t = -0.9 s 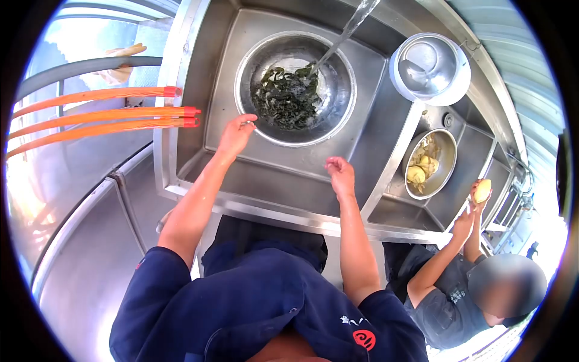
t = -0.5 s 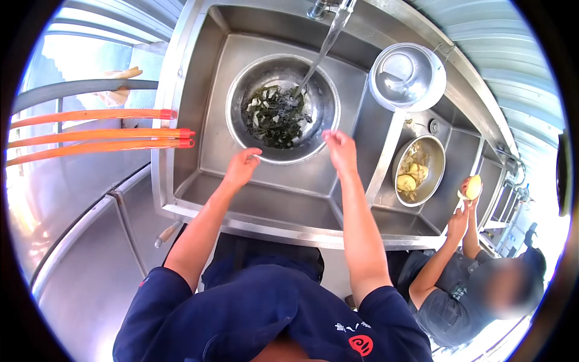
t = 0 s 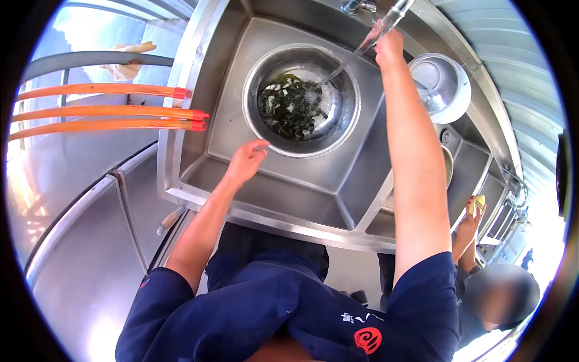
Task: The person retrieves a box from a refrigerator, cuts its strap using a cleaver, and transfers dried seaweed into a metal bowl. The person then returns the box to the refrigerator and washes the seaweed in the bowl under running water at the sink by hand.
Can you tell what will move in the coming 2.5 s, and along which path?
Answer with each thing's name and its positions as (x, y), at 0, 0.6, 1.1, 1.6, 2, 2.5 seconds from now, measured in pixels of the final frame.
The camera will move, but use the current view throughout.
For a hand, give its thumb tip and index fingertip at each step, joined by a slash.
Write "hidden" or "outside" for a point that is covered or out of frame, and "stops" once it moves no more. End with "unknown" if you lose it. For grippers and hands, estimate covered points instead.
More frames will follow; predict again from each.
left hand: (264, 153)/(267, 146) (262, 157)/(265, 150) (268, 165)/(269, 153) (269, 177)/(279, 163) (303, 246)/(312, 236) (307, 304)/(313, 298)
right hand: (377, 22)/(372, 25) (376, 15)/(373, 18) (351, 110)/(352, 101) (339, 275)/(339, 271) (260, 310)/(260, 308) (239, 307)/(239, 306)

